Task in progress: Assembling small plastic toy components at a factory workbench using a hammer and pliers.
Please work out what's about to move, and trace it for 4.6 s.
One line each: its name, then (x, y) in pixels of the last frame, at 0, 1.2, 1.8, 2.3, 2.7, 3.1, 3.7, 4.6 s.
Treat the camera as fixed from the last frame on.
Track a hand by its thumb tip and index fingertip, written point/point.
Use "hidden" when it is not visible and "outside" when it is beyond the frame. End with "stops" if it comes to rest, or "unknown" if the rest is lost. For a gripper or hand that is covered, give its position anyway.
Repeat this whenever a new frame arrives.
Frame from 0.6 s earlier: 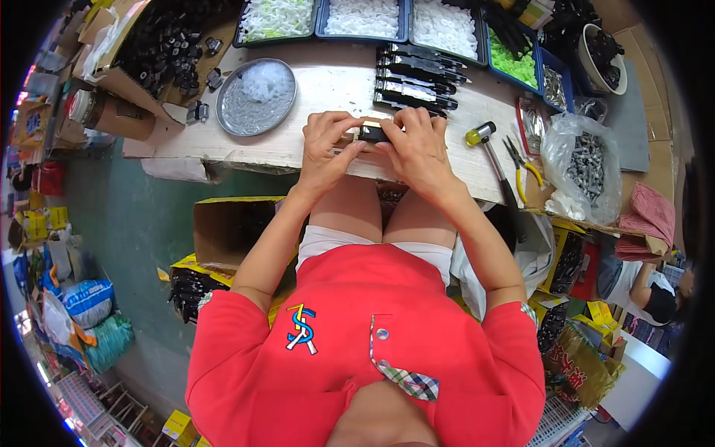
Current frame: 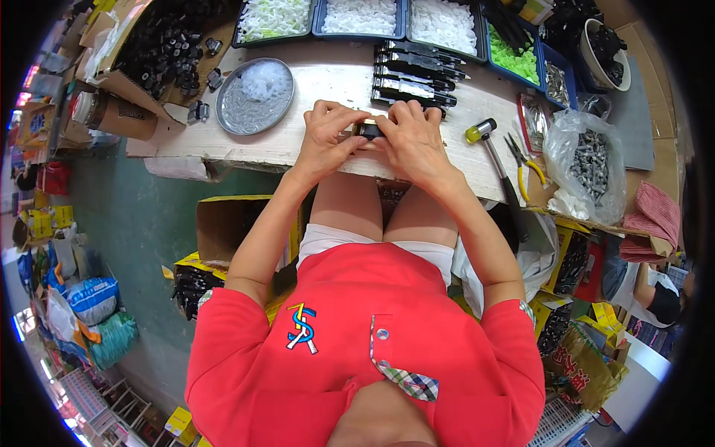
small hammer with yellow-green tip: (495, 156) (450, 157) (446, 160) (427, 149) (433, 119) (404, 112) (504, 149) (481, 122)
black plastic toy assembly: (371, 131) (402, 136) (401, 140) (386, 135) (398, 137) (386, 131) (421, 116) (409, 107)
left hand: (364, 142)/(369, 120) (364, 136)/(397, 135) (372, 137)/(398, 138) (365, 134)/(392, 101) (369, 143)/(385, 113) (399, 172)/(408, 155) (394, 124)/(408, 109) (230, 111)/(228, 105)
right hand: (380, 141)/(383, 125) (449, 159)/(451, 146) (439, 161)/(447, 157) (424, 148)/(420, 133) (426, 116)/(430, 116) (398, 115)/(401, 111) (498, 154)/(496, 136) outside

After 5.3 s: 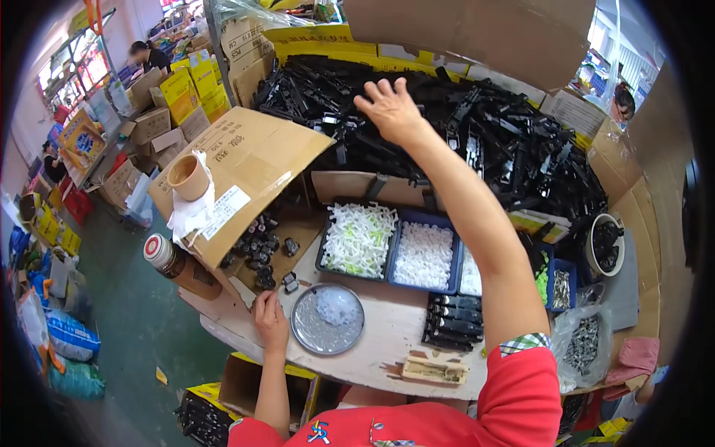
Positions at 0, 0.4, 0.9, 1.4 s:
long black plastic toy body piece: hidden (394, 93) (442, 79) (446, 261)
right hand: (386, 116)/(364, 99) (379, 101)/(378, 94) (453, 95)/(435, 66) (440, 264)/(433, 247)

